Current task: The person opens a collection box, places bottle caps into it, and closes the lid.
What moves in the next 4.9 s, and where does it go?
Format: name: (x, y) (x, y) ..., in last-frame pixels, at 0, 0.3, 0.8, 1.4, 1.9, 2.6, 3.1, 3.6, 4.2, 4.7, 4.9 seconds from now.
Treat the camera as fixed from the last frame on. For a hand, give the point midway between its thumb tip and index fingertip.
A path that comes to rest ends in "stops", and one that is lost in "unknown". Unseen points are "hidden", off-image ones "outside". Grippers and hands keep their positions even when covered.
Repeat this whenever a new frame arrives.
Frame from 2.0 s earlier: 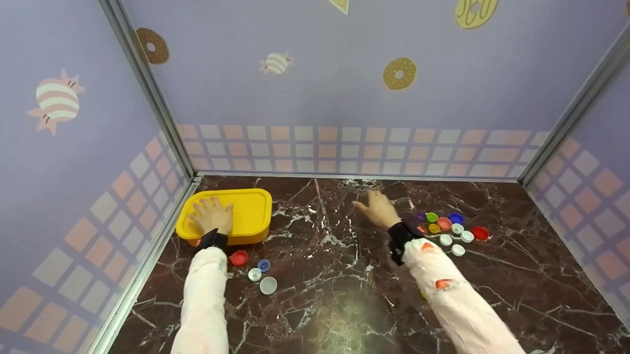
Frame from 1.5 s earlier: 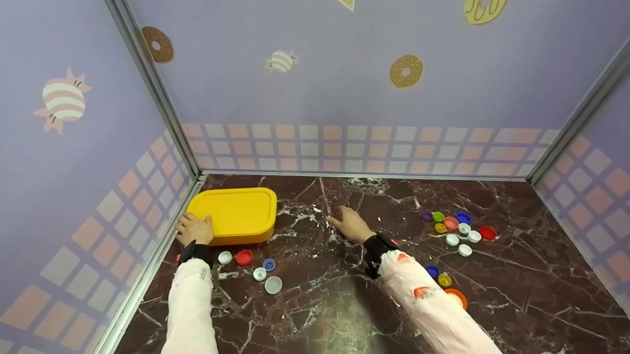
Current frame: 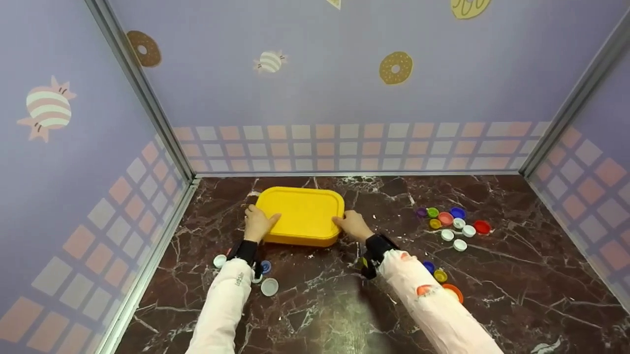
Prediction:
yellow plastic box: (299, 234) (315, 234) (344, 233) (365, 241) (368, 244) (367, 244) (366, 243) (358, 240) stops
yellow plastic lid: (299, 212) (314, 212) (342, 213) (363, 220) (366, 225) (366, 226) (365, 225) (367, 222) stops
left hand: (265, 208) (280, 207) (305, 208) (325, 217) (322, 219) (319, 221) (317, 220) (318, 216) (321, 211) stops
right hand: (333, 216) (349, 215) (379, 216) (399, 222) (403, 227) (407, 209) (389, 213) (360, 233) (338, 235) (339, 230) (341, 227)

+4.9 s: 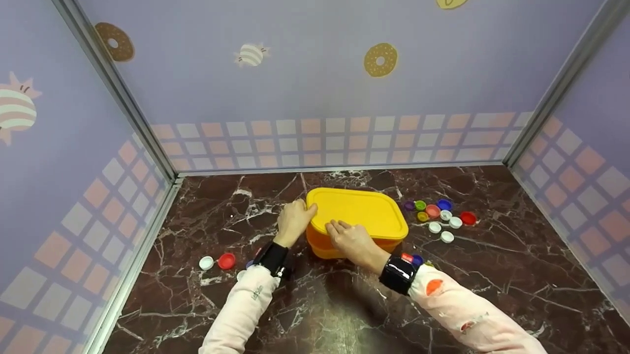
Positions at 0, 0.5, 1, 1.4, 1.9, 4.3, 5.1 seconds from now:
yellow plastic lid: (355, 213) (360, 204) (372, 167) (435, 181) (484, 219) (498, 262) (502, 260)
right hand: (328, 225) (337, 210) (384, 167) (462, 159) (524, 196) (516, 225) (426, 209)

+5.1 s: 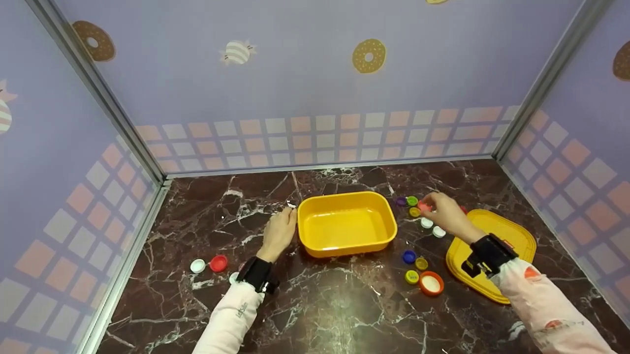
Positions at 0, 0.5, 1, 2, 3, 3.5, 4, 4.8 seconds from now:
dark blue bottle cap: (408, 257) (408, 257) (407, 255) (414, 215) (370, 211) (369, 216) stops
left hand: (291, 210) (291, 211) (291, 210) (291, 211) (290, 212) (289, 214) (289, 214) (270, 217)
right hand: (418, 205) (399, 243) (399, 252) (406, 215) (364, 210) unknown

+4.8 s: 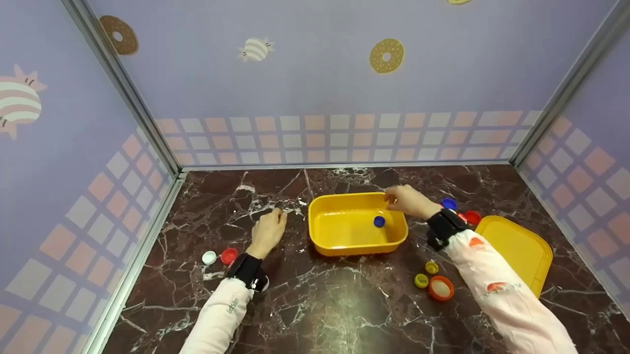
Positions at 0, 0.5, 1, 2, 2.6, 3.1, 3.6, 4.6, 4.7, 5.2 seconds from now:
red bottle cap: (228, 256) hidden hidden (279, 213) (323, 204) hidden hidden hidden hidden hidden
left hand: (281, 213) (246, 229) (234, 245) (275, 210) (318, 201) (329, 207) (331, 206) (329, 209) stops
right hand: (382, 201) (403, 203) (412, 211) (420, 216) (423, 222) (424, 230) (423, 235) (424, 237) (424, 237) (423, 248)

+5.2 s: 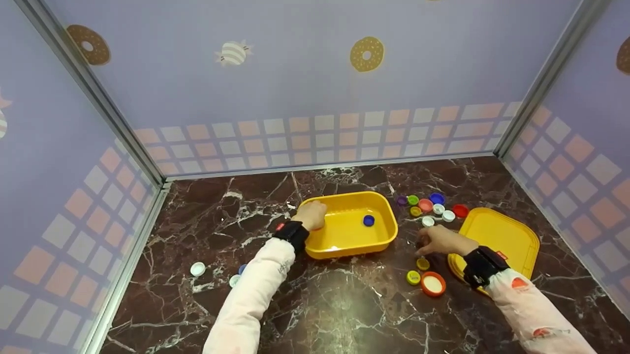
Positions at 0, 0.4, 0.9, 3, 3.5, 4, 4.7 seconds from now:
translucent yellow bottle cap: (422, 264) (422, 264) (420, 262) hidden hidden (373, 233) (373, 233)
left hand: (318, 213) (314, 213) (309, 206) (286, 206) (286, 206) (284, 206) (267, 213)
right hand: (414, 245) (412, 255) (414, 259) unknown

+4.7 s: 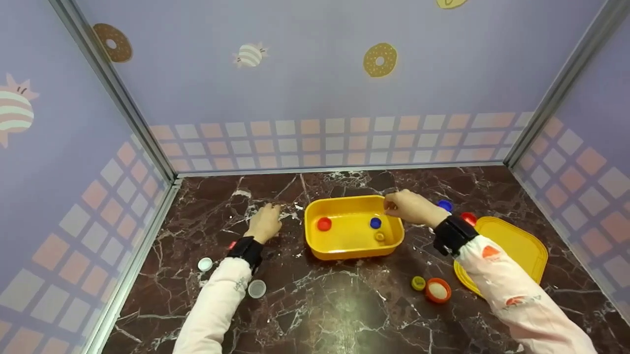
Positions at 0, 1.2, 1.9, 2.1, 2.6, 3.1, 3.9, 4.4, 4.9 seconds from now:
light blue bottle cap: hidden (251, 268) hidden hidden hidden (294, 218) hidden hidden hidden
left hand: (275, 212) (252, 247) (254, 260) (253, 259) (266, 233) (289, 215) (323, 222) (320, 228) (320, 230)
right hand: (381, 208) (426, 230) (426, 233) (425, 234) (427, 234) (427, 237) (427, 241) stops

